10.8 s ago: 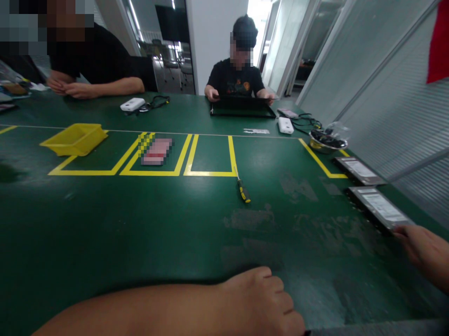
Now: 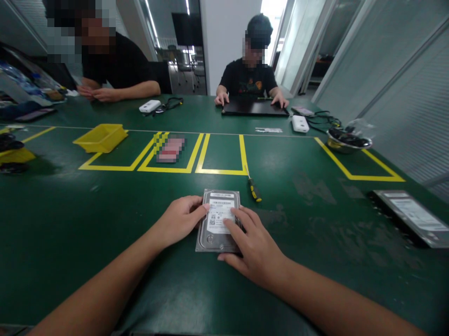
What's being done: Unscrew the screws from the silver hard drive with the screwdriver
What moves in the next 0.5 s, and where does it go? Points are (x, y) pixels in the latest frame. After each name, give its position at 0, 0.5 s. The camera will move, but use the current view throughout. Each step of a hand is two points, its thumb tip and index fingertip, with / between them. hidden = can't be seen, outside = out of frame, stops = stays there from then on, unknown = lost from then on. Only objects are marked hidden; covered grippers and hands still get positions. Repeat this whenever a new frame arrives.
left hand: (212, 206)/(213, 207) (211, 205)/(204, 214)

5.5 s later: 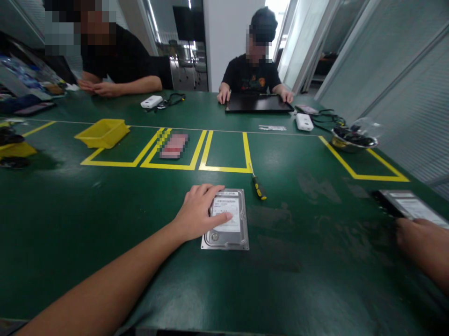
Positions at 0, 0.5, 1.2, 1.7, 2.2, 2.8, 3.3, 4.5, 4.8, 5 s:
left hand: (231, 215)/(225, 188) (230, 214)/(225, 188) (231, 214)/(225, 188) (230, 214)/(224, 187) (230, 214)/(226, 187) (223, 207)/(226, 189) (214, 201)/(217, 197) (225, 219)/(229, 218) stops

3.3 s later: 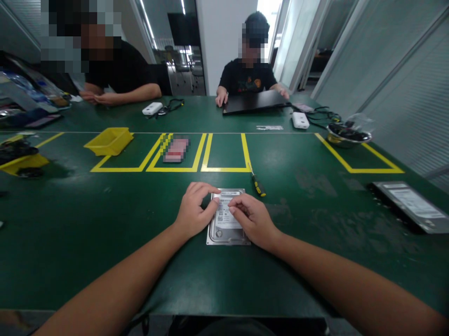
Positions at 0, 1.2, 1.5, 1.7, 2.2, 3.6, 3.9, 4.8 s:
left hand: (217, 198)/(220, 194) (227, 213)/(231, 212) (228, 213)/(231, 212) (227, 213)/(233, 211) (226, 211)/(229, 210) (219, 196)/(219, 196) (212, 188)/(210, 189) (208, 184)/(208, 187)
right hand: (232, 209)/(230, 210) (231, 212)/(232, 212) (231, 210)/(232, 209) (231, 208)/(233, 206) (230, 208)/(233, 205) (233, 216)/(227, 210) (222, 252)/(213, 215) (227, 247)/(212, 217)

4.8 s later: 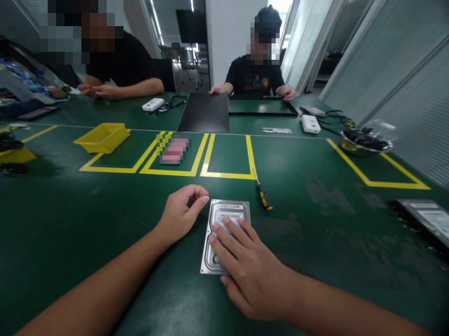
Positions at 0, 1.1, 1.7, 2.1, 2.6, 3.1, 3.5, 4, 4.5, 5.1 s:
left hand: (206, 197)/(206, 199) (209, 203)/(211, 206) (209, 205)/(211, 209) stops
right hand: (226, 282)/(209, 240) (220, 294)/(207, 249) stops

